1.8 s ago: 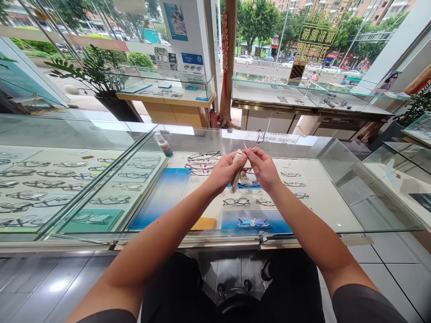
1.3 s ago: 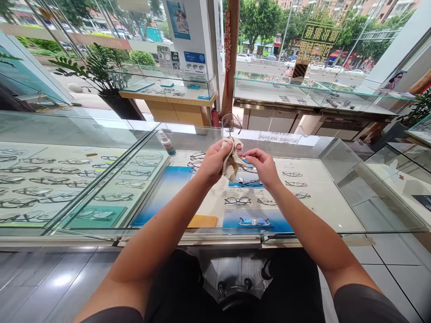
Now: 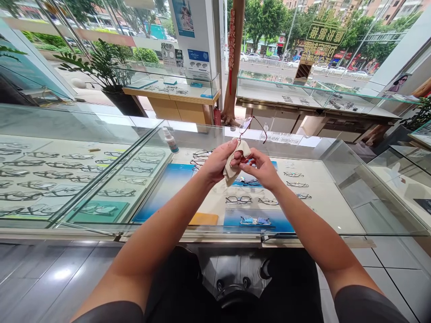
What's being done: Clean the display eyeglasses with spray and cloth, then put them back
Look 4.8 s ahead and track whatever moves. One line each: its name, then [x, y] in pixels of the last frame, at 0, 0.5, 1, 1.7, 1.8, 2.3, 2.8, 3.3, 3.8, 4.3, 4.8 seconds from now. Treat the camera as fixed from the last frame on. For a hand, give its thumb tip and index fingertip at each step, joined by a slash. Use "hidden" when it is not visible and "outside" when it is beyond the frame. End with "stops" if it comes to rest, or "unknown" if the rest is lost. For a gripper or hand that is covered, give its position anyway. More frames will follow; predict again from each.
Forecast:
thin red-framed eyeglasses: [245, 140] [247, 140] [245, 140] [247, 140] [248, 139] [241, 134] [241, 136] [251, 145] [255, 148] [253, 150] [271, 140]
beige cleaning cloth: [235, 162] [235, 163] [236, 162] [235, 163] [235, 163] [233, 160] [235, 157] [241, 155] [248, 160] [246, 165] [249, 158]
left hand: [241, 135]/[237, 155] [242, 137]/[239, 154] [238, 132]/[234, 156] [242, 136]/[237, 155] [241, 136]/[237, 154] [232, 128]/[228, 154] [241, 139]/[239, 149] [254, 152]/[245, 161] [256, 159]/[250, 163] [251, 146]/[249, 160] [246, 144]/[248, 151]
right hand: [238, 165]/[239, 160] [237, 166]/[238, 162] [237, 165]/[241, 163] [237, 166]/[237, 164] [237, 166]/[238, 164] [241, 162]/[242, 160] [250, 156]/[249, 156] [253, 150]/[251, 150] [254, 148]/[252, 151] [255, 146]/[252, 150] [260, 143]/[261, 148]

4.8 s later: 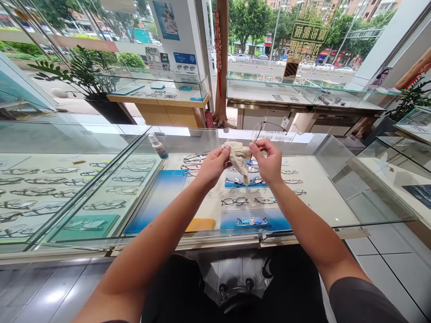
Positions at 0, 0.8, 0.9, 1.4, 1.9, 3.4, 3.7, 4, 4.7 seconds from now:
thin red-framed eyeglasses: [260, 140] [263, 142] [267, 141] [259, 138] [249, 146] [261, 132] [258, 133] [240, 153] [235, 137]
beige cleaning cloth: [239, 160] [251, 171] [254, 172] [232, 160] [236, 168] [154, 177] [148, 183] stops
left hand: [235, 145]/[239, 153] [256, 167]/[254, 176] [257, 166]/[254, 176] [229, 140]/[232, 149] [244, 155]/[241, 166] [176, 152]/[156, 158] [207, 139]/[190, 116] [245, 167]/[235, 137] [228, 146]/[214, 131]
right hand: [250, 144]/[251, 149] [256, 142]/[256, 151] [261, 139]/[261, 147] [250, 146]/[251, 153] [244, 153]/[244, 159] [263, 141]/[263, 143] [259, 143]/[259, 145] [250, 155]/[251, 160] [252, 149]/[260, 128]

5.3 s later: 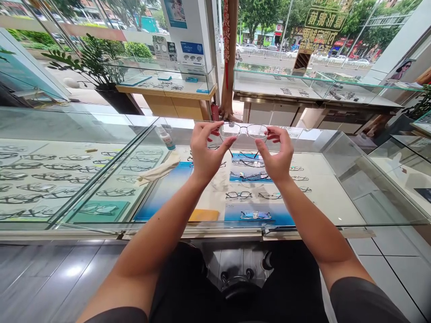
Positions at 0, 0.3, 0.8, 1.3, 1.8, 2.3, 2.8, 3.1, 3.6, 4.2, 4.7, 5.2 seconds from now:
left hand: [237, 137]/[224, 124] [235, 136]/[220, 125] [233, 136]/[219, 125] [231, 135]/[215, 123] [232, 136]/[217, 125] [233, 136]/[219, 126] [233, 137]/[221, 127] [234, 137]/[221, 127] [233, 137]/[217, 126] [234, 137]/[218, 127] [233, 137]/[217, 126] [232, 136]/[221, 127]

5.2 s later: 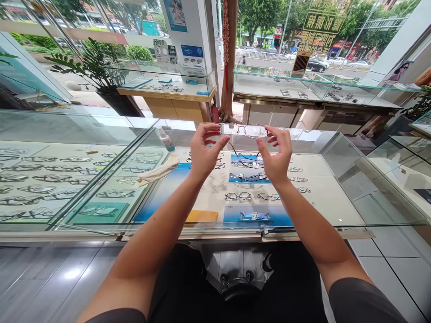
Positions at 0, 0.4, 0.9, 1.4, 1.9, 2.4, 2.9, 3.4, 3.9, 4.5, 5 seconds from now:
thin red-framed eyeglasses: [242, 131] [240, 130] [242, 131] [239, 132] [238, 133] [238, 134] [238, 135] [238, 141] [241, 146] [246, 145] [242, 142]
left hand: [231, 138]/[220, 128] [230, 138]/[216, 126] [231, 139]/[220, 127] [232, 140]/[211, 126] [231, 139]/[213, 125] [232, 140]/[215, 125] [234, 141]/[219, 124] [240, 149]/[231, 129] [240, 151]/[234, 131] [236, 147]/[233, 139] [245, 153]/[243, 154]
right hand: [259, 139]/[262, 128] [258, 140]/[260, 128] [258, 140]/[261, 127] [256, 141]/[259, 127] [260, 140]/[258, 126] [263, 135]/[257, 134] [262, 139]/[260, 133] [251, 147]/[248, 148] [248, 149]/[246, 153] [248, 146]/[248, 147] [246, 149]/[244, 151]

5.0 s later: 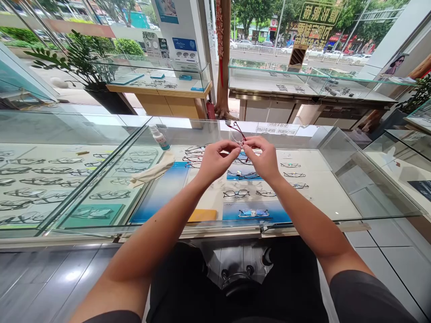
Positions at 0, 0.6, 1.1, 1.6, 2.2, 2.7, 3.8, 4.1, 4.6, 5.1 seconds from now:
thin red-framed eyeglasses: [239, 139] [236, 142] [258, 174] [250, 178] stops
black-framed eyeglasses: [244, 161] [244, 161] [244, 161] [244, 161] [268, 165] [266, 158] [239, 141] stops
left hand: [242, 150]/[241, 152] [235, 145]/[232, 148] [252, 181]/[251, 185] [247, 170]/[246, 172] [252, 166]/[250, 163] [250, 156]/[244, 158] [240, 144]/[234, 150] [237, 143]/[231, 151] [240, 145]/[232, 153] [239, 142]/[232, 149]
right hand: [244, 146]/[241, 148] [255, 136]/[254, 142] [274, 129]/[284, 142] [275, 129]/[283, 142] [273, 128]/[283, 141] [271, 131]/[279, 132] [241, 151]/[251, 151] [236, 160]/[244, 158] [236, 163]/[242, 160] [238, 155]/[244, 156]

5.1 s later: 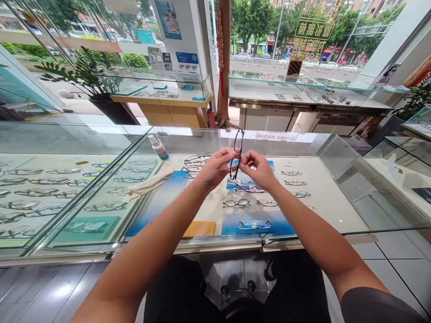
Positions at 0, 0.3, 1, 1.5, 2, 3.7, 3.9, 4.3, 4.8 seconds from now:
black-framed eyeglasses: [236, 155] [239, 154] [239, 151] [244, 152] [234, 143] [262, 146] [264, 144] [269, 142] [260, 142]
small spray bottle: [159, 147] [159, 147] [159, 147] [159, 147] [159, 147] [159, 147] [152, 141] [188, 139] [207, 150]
left hand: [239, 153]/[232, 159] [241, 154]/[235, 159] [239, 156]/[235, 158] [243, 158]/[238, 160] [234, 148]/[230, 150] [173, 154]/[157, 144] [169, 151]/[157, 143] [172, 119]/[195, 139] [187, 125]/[212, 161]
right hand: [239, 165]/[245, 166] [240, 159]/[243, 162] [264, 145]/[268, 136] [246, 158]/[245, 152] [250, 155]/[255, 163] [252, 153]/[247, 155] [255, 151]/[249, 155] [260, 148]/[254, 152] [251, 153]/[244, 159]

